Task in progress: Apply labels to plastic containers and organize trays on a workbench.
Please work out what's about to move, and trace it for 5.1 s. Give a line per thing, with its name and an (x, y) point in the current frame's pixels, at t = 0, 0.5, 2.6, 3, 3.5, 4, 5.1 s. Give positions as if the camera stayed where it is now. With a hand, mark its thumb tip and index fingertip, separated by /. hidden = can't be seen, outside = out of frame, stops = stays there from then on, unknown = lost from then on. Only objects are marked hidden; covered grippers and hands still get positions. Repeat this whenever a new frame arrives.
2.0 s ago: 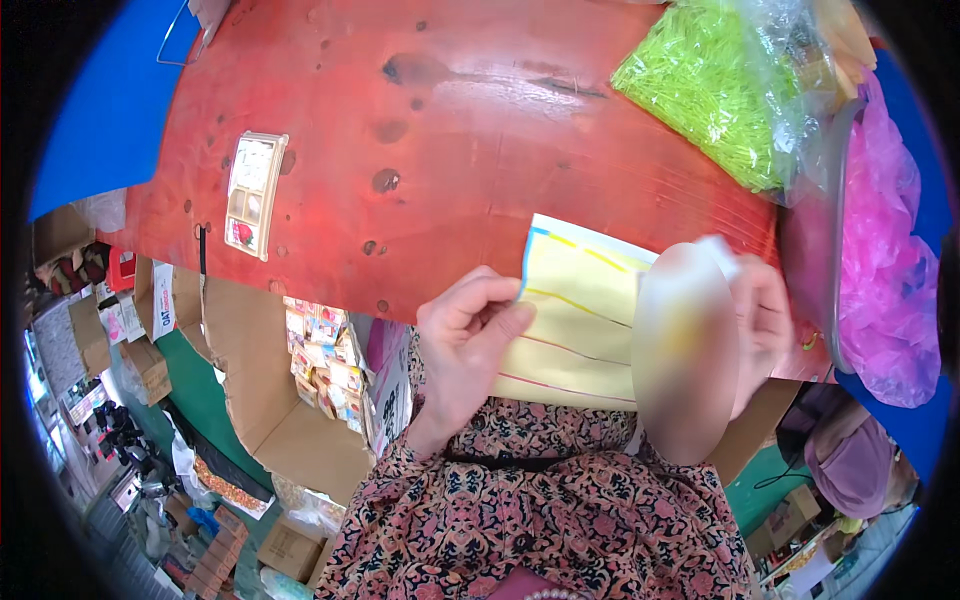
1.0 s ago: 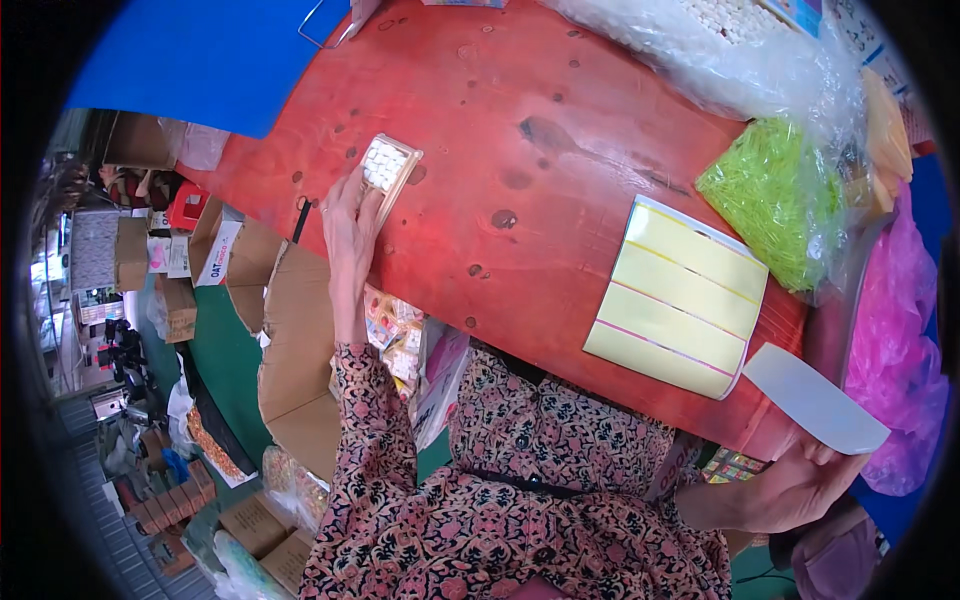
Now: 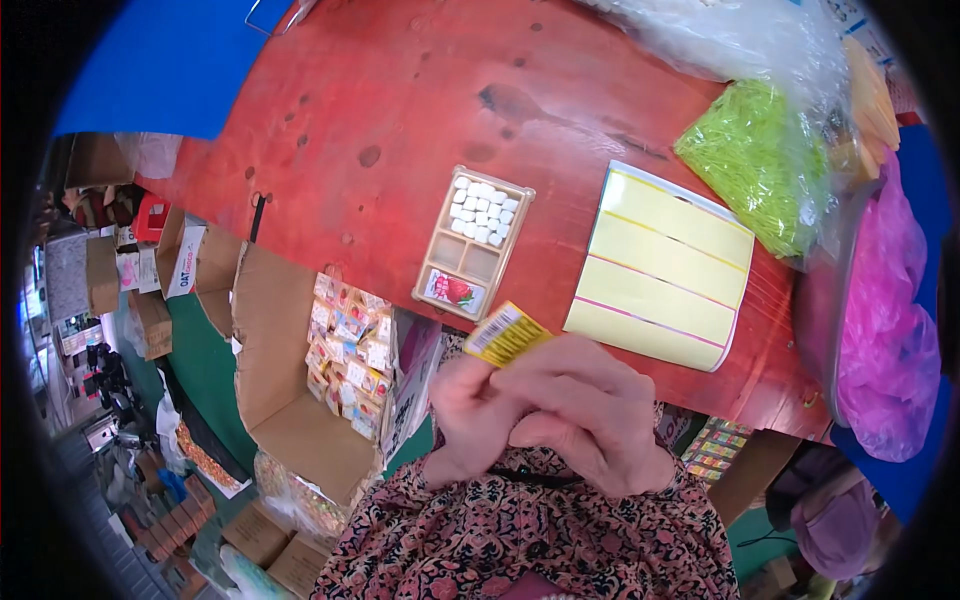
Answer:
yellow printed label strip: (518, 342) (463, 300) (433, 342) (484, 392) (499, 405) (517, 391) (512, 384)
beige lidded container of white candies: (473, 244) (473, 244) (425, 307) (491, 420) (497, 415) (516, 392) (510, 375)
left hand: (528, 375)/(528, 343) (420, 288)/(412, 268) (400, 350)/(378, 316) (415, 432)/(412, 403) (448, 447)/(458, 416) (485, 426)/(486, 398) (499, 384)/(503, 359)
right hand: (514, 445)/(512, 380) (517, 328)/(528, 280) (484, 353)/(504, 322) (491, 412)/(483, 377) (507, 417)/(498, 397) (527, 410)/(522, 386) (522, 404)/(525, 382)

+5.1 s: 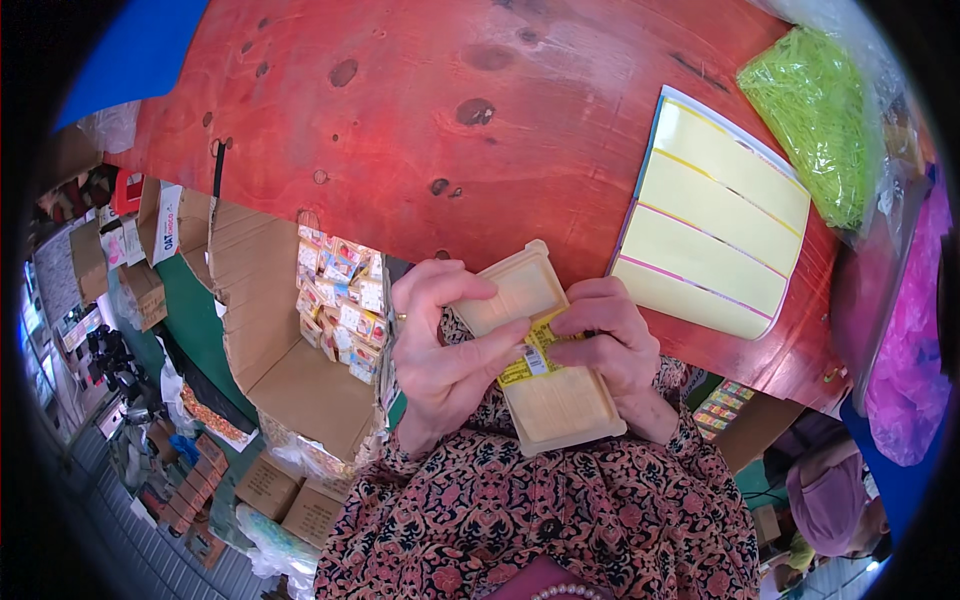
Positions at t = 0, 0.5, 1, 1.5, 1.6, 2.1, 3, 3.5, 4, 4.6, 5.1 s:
yellow printed label strip: (534, 354) (525, 358) (534, 344) (568, 340) (501, 333) (322, 307) (471, 372) (321, 356) hidden hidden hidden
beige lidded container of white candies: (535, 349) (529, 354) (550, 355) (560, 387) (436, 363) (313, 307) (405, 367) (315, 357) hidden hidden hidden
left hand: (517, 352)/(523, 325) (528, 340)/(480, 237) (499, 416)/(483, 297) (522, 386)/(534, 348) (436, 369)/(442, 327) (295, 321)/(298, 296) (429, 404)/(422, 335) (307, 356)/(310, 343) (340, 357)/(333, 348) (469, 306)/(471, 271) (587, 299)/(573, 240)
right hand: (545, 375)/(550, 352) (538, 379)/(545, 355) (540, 362)/(561, 340) (530, 357)/(545, 324) (523, 365)/(536, 323) (675, 279)/(702, 240) (450, 394)/(433, 336) (526, 326)/(498, 276) (652, 293)/(690, 227) (748, 274)/(799, 239) (761, 298)/(802, 266)

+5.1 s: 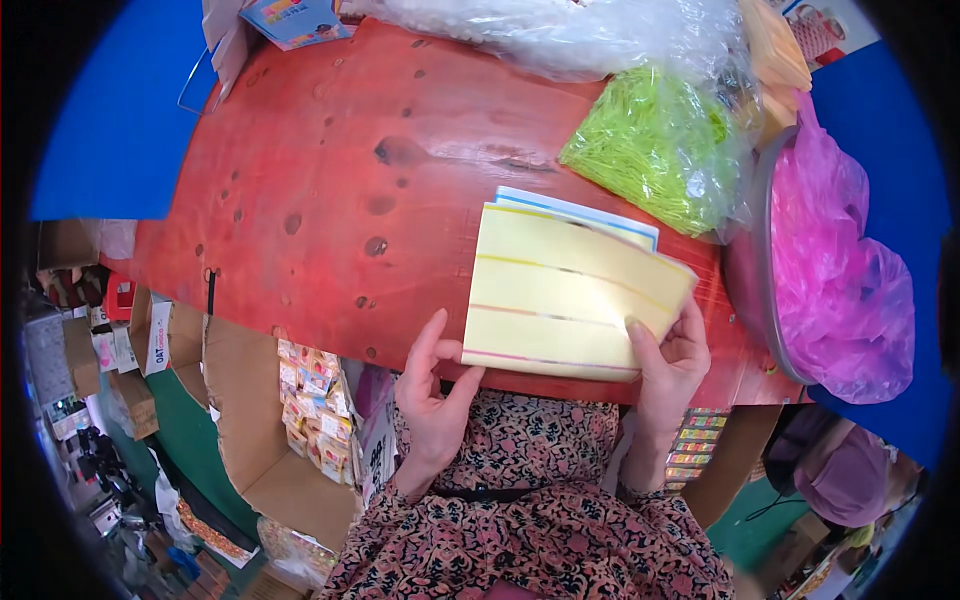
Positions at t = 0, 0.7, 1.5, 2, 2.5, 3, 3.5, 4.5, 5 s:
folded sticker sheet with yellow backing and purple and blue labels: (573, 288) (550, 343) (664, 271) (602, 280) (509, 360) (546, 315) (582, 309) (643, 302) (646, 292)
left hand: (478, 367)/(453, 325) (478, 361)/(474, 350) (496, 308)/(483, 301) (496, 349)/(503, 330) (466, 343)/(456, 317) (465, 274)/(454, 254) (523, 299)/(527, 280) (578, 343)/(601, 273) (591, 337)/(606, 266)
right hand: (634, 325)/(670, 283) (617, 413)/(628, 403) (786, 314)/(785, 286) (698, 281)/(709, 244) (551, 388)/(556, 356) (641, 302)/(646, 263) (659, 289)/(685, 247) (600, 352)/(603, 305) (619, 342)/(627, 299)

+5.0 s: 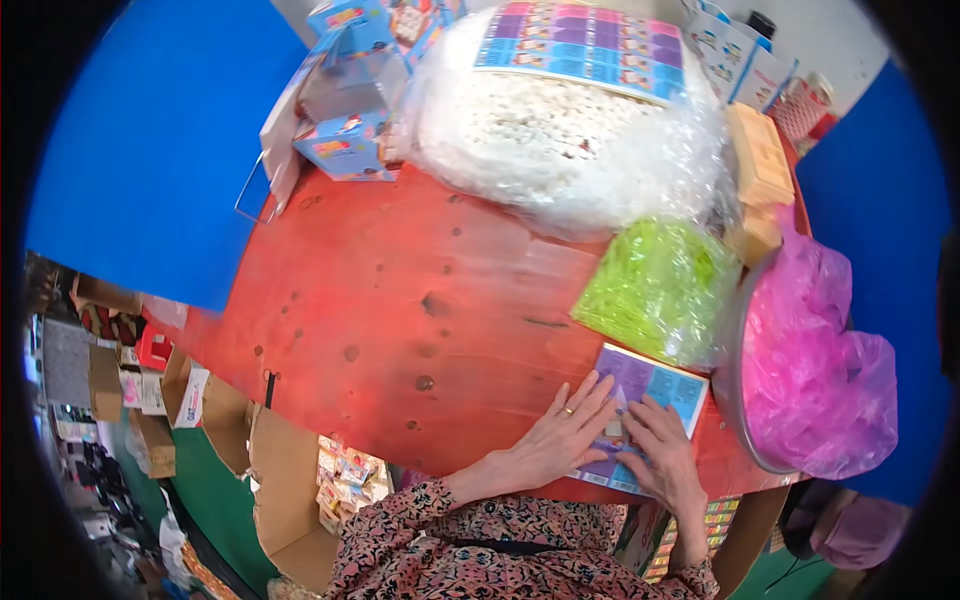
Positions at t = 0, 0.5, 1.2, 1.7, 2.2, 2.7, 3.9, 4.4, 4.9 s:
folded sticker sheet with yellow backing and purple and blue labels: (642, 420) (648, 425) (648, 425) (648, 425) (648, 425) (648, 425) (624, 440) (760, 66) (733, 136)
stack of beige compartment trays: (761, 150) (761, 150) (761, 150) (776, 157) (781, 175) (621, 382) (493, 417) (461, 415) (460, 423)
left hand: (600, 454)/(612, 398) (430, 215)/(428, 197) (622, 302)/(627, 294) (570, 321)/(574, 311) (561, 351)/(566, 344) (557, 418)/(580, 365) (464, 391)/(489, 369) (421, 396)/(445, 374) (421, 411)/(443, 384)
right hand: (623, 457)/(630, 423) (641, 443)/(645, 422) (747, 169)/(788, 146) (762, 178)/(796, 159) (774, 221)/(820, 168) (634, 461)/(606, 414) (646, 508)/(654, 465) (790, 122)/(771, 73) (722, 157)/(717, 125)

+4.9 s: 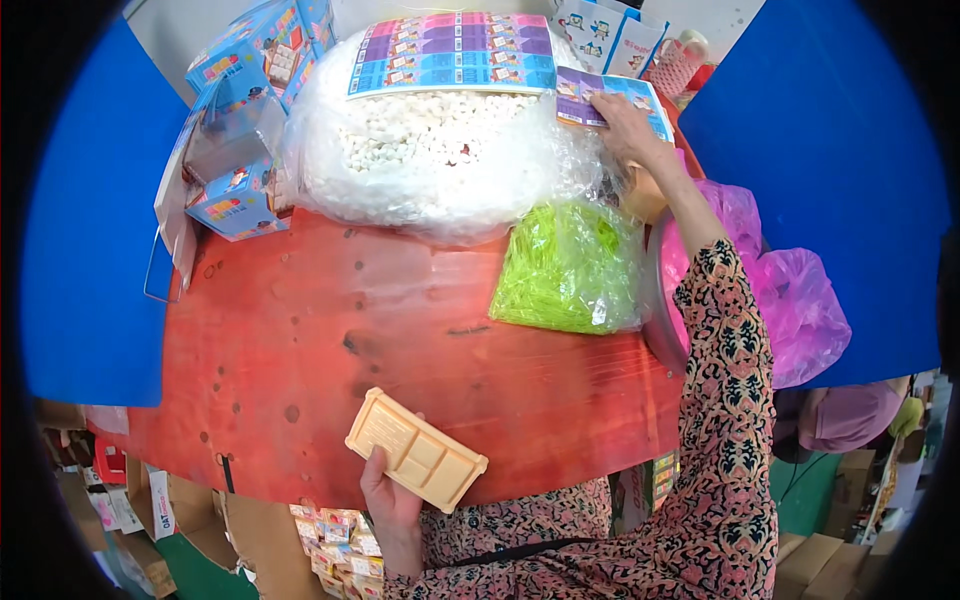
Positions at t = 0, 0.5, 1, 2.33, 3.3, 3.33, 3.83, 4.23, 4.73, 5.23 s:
stack of beige compartment trays: (415, 449) (440, 403) (423, 413) (419, 427) (410, 434) (410, 434) (414, 424) (435, 398) stops
single beige compartment tray: hidden hidden hidden hidden (417, 425) (416, 426) (427, 415) (463, 383) (449, 397) (446, 403)
single beige compartment tray: hidden hidden hidden hidden (425, 420) (424, 421) (434, 412) (474, 379) (457, 395) (455, 400)
left hand: (374, 448)/(386, 415) (392, 425)/(398, 383) (411, 433)/(409, 378) (420, 437)/(418, 396) (427, 437)/(418, 401) (427, 437)/(417, 401) (437, 432)/(402, 391) (410, 431)/(387, 407) (465, 440)/(465, 431) (460, 443)/(462, 439)
right hand: (604, 126)/(594, 98) (510, 387)/(492, 321) (474, 437)/(468, 402) (467, 463)/(465, 462) (465, 451)/(464, 459) (464, 450)/(463, 459) (464, 446)/(463, 453) (503, 417)/(504, 423) (484, 439)/(483, 441) (484, 446)/(483, 444)

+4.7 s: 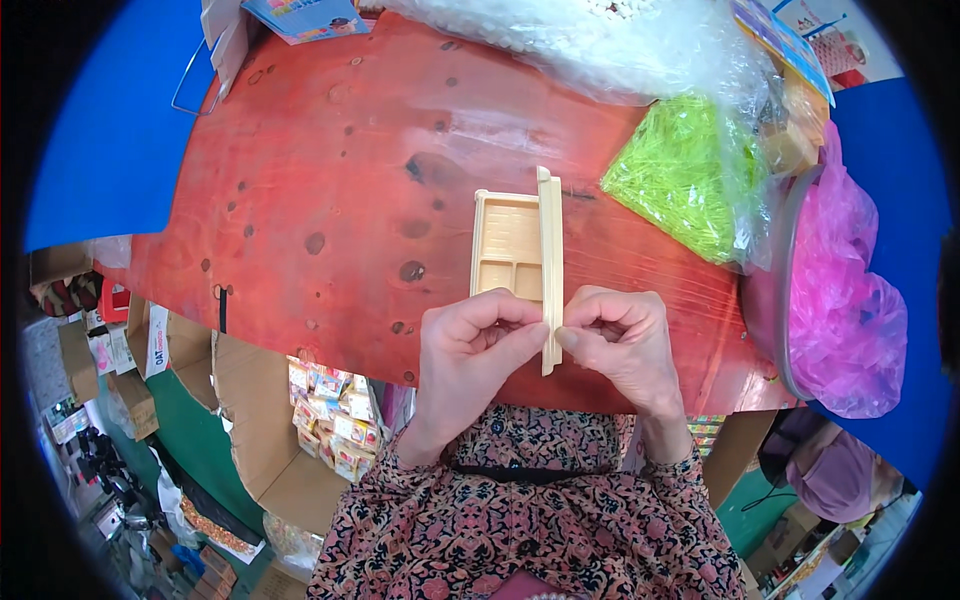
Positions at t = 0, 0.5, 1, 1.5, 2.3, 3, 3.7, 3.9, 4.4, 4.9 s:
stack of beige compartment trays: (510, 262) (510, 262) (510, 262) (510, 262) (510, 262) (510, 262) (510, 262) (510, 262) (514, 294) (500, 287)
single beige compartment tray: (546, 270) (539, 277) (457, 256) (350, 137) (320, 95) (308, 105) stops
single beige compartment tray: (557, 270) (551, 277) (531, 258) (453, 98) (383, 100) stops
left hand: (539, 331)/(542, 320) (530, 332)/(534, 329) (471, 329)/(472, 325) (312, 157)/(319, 161) (330, 136)/(323, 112) (321, 129)/(311, 121) (346, 153)/(339, 139) (441, 249)/(441, 228) (442, 260)/(508, 243) (455, 279)/(518, 260)
right hand: (560, 336)/(558, 339) (556, 344)/(557, 342) (569, 328)/(566, 328) (459, 120)/(474, 134) (405, 114)/(415, 106) (393, 112)/(401, 101) (530, 201)/(531, 187) (527, 202)/(530, 190) (534, 230)/(538, 209) (525, 330)/(522, 330)

